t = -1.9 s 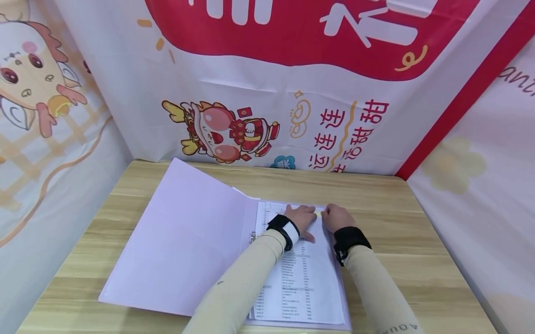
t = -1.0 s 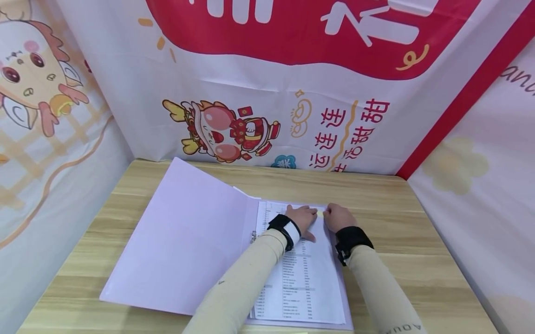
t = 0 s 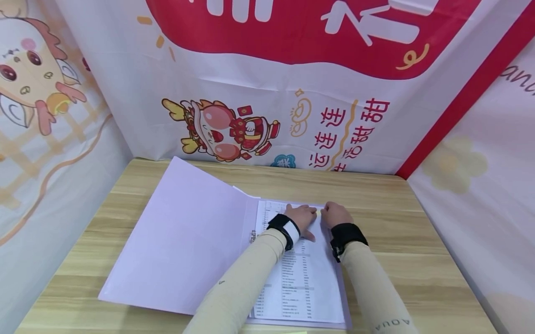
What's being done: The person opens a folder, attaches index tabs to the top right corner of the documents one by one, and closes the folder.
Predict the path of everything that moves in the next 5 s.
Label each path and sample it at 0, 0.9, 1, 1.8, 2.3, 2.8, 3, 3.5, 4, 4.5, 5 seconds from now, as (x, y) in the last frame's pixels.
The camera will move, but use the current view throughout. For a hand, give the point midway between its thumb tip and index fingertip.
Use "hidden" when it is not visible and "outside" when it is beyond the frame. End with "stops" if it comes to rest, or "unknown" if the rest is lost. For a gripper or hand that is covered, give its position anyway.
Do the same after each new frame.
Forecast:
printed white sheet: (299, 273) (299, 273) (299, 273) (299, 273) (299, 273) (299, 273) (299, 273) (299, 273) (299, 273) (299, 273) (298, 259)
left hand: (311, 228) (311, 228) (311, 228) (312, 229) (306, 224) (311, 227) (309, 235) (311, 272) (305, 282) (305, 287) (304, 288)
right hand: (321, 213) (320, 217) (322, 217) (325, 218) (323, 218) (327, 225) (330, 232) (337, 252) (341, 282) (334, 286) (331, 286)

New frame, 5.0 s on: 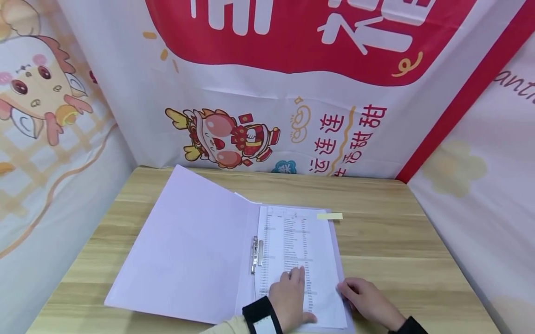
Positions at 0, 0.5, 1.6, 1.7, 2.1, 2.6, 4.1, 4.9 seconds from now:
yellow index tab: (329, 216) (329, 216) (329, 216) (329, 216) (329, 216) (331, 203) (202, 193) (202, 193)
printed white sheet: (299, 262) (299, 261) (297, 262) (297, 262) (296, 260) (295, 255) (227, 257) (226, 258)
left hand: (306, 292) (307, 287) (314, 305) (312, 304) (305, 300) (293, 296) (203, 278) (202, 288)
right hand: (333, 290) (335, 287) (326, 277) (326, 276) (324, 268) (303, 246) (234, 252) (235, 254)

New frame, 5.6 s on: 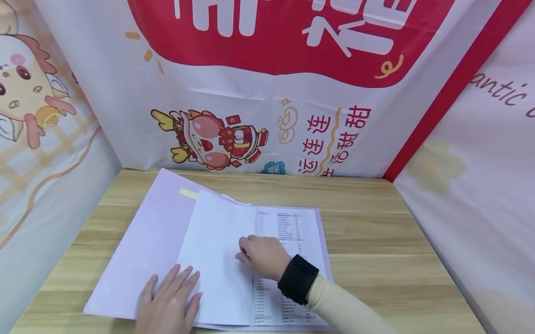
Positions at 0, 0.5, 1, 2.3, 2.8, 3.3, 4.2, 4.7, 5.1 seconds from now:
yellow index tab: hidden hidden hidden hidden hidden hidden (291, 321) (294, 296) (297, 290)
left hand: (197, 284) (233, 286) (266, 294) (263, 302) (262, 302) (262, 302) (263, 300) (277, 280) (283, 288)
right hand: (237, 255) (267, 266) (300, 308) outside unknown

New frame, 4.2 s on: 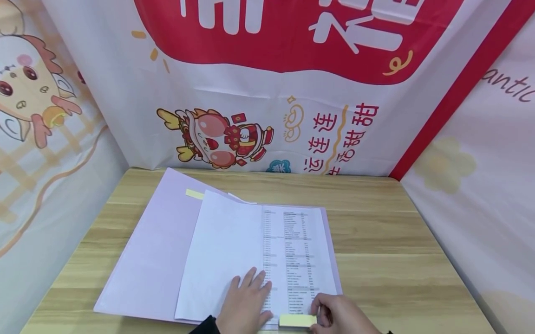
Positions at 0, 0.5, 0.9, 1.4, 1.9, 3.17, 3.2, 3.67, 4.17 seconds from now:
yellow index tab: (298, 321) (300, 295) (303, 290) (299, 272) (300, 274) (301, 291) (301, 291) (299, 279) (299, 278)
left hand: (269, 299) (283, 279) (290, 288) (288, 279) (292, 283) (288, 273) (288, 274) (283, 272) (282, 272)
right hand: (306, 322) (312, 299) (312, 292) (312, 272) (300, 277) (297, 283) (296, 283) (298, 278) (302, 276)

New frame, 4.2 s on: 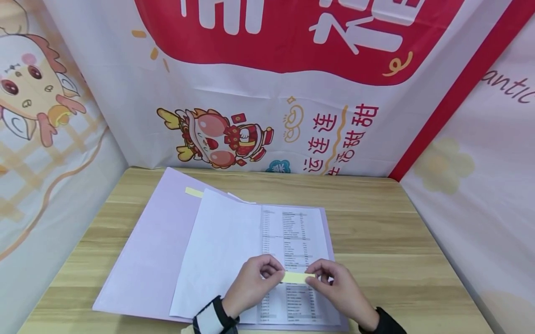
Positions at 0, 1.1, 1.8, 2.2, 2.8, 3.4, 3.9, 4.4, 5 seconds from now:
yellow index tab: (298, 277) (297, 274) (292, 274) (294, 277) (298, 280) (306, 280) (310, 280) (317, 276) (316, 270)
left hand: (281, 272) (283, 270) (284, 263) (287, 274) (285, 274) (282, 275) (283, 276) (287, 283) (296, 325)
right hand: (301, 276) (303, 270) (299, 273) (299, 275) (300, 279) (314, 278) (321, 277) (326, 273) (323, 268)

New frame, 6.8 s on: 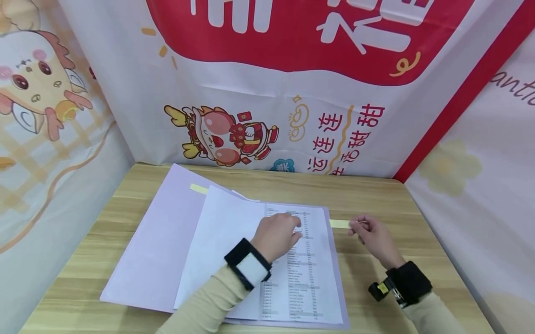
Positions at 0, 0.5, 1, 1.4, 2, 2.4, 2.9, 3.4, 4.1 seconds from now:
yellow index tab: (340, 224) (333, 210) (327, 213) (325, 214) (325, 215) (325, 215) (324, 216) (321, 217) (319, 216)
left hand: (298, 232) (306, 218) (305, 227) (310, 222) (312, 226) (312, 227) (310, 228) (309, 225) (309, 230)
right hand: (345, 222) (337, 208) (330, 212) (329, 212) (328, 212) (327, 213) (329, 214) (328, 216) (321, 219)

